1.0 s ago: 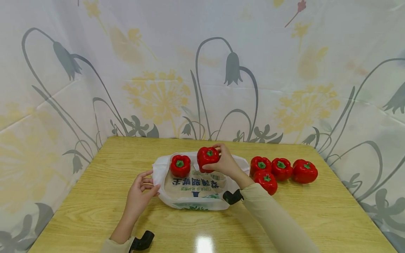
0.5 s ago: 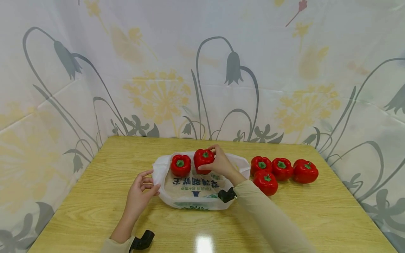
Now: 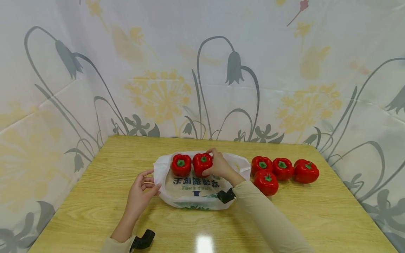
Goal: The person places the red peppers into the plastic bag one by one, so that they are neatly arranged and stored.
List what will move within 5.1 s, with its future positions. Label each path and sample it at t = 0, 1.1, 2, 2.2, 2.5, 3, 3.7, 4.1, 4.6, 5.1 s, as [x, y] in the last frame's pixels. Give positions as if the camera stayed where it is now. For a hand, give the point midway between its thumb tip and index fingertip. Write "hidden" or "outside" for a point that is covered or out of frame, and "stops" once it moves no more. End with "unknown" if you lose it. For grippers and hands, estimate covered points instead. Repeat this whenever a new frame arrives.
right hand: [206, 162] [211, 162] [215, 170] [218, 172] [222, 175] [232, 182] [248, 184] [257, 184] [266, 183] [268, 181]

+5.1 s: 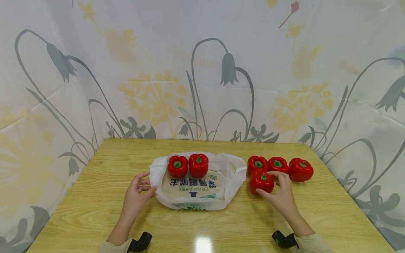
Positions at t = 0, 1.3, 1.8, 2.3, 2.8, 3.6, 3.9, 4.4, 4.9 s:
red bell pepper: [261, 182] [262, 182] [263, 179] [264, 175] [262, 171] [252, 169] [247, 168] [240, 167] [232, 166]
right hand: [263, 181] [263, 180] [265, 177] [265, 174] [263, 171] [254, 168] [249, 168] [242, 167] [234, 166]

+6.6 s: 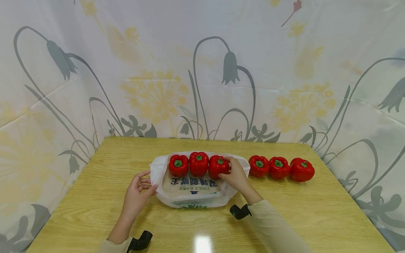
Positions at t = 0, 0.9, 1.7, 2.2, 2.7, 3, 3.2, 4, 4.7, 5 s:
right hand: [223, 165] [230, 169] [247, 179] [256, 181] [263, 181] [269, 181] [272, 180] [282, 180] [293, 178] [298, 176]

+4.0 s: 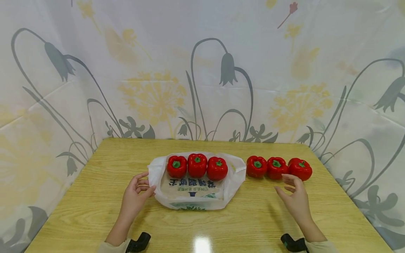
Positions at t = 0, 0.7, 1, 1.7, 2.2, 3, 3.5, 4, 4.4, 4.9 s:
right hand: [280, 180] [290, 178] [296, 176] [305, 171] [304, 170] [304, 168] [306, 169] [307, 166] stops

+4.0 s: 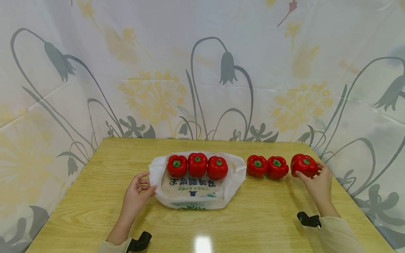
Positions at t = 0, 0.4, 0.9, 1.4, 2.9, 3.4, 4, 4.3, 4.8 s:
red bell pepper: [304, 166] [304, 165] [302, 163] [296, 162] [268, 161] [260, 162] [247, 164] [241, 164] [231, 167]
right hand: [308, 165] [308, 164] [306, 163] [299, 162] [272, 161] [264, 163] [252, 165] [246, 165] [235, 168]

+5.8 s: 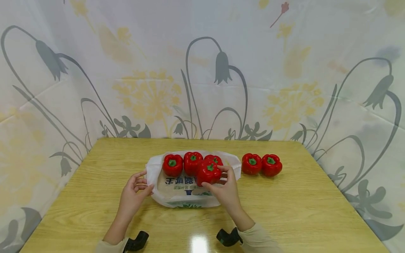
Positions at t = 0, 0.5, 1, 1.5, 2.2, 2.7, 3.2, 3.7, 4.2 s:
red bell pepper: [208, 173] [200, 176] [192, 179] [186, 182] [175, 182] stops
right hand: [212, 173] [203, 177] [195, 180] [188, 183] [182, 183] [187, 182] [197, 181] [211, 179] [227, 178]

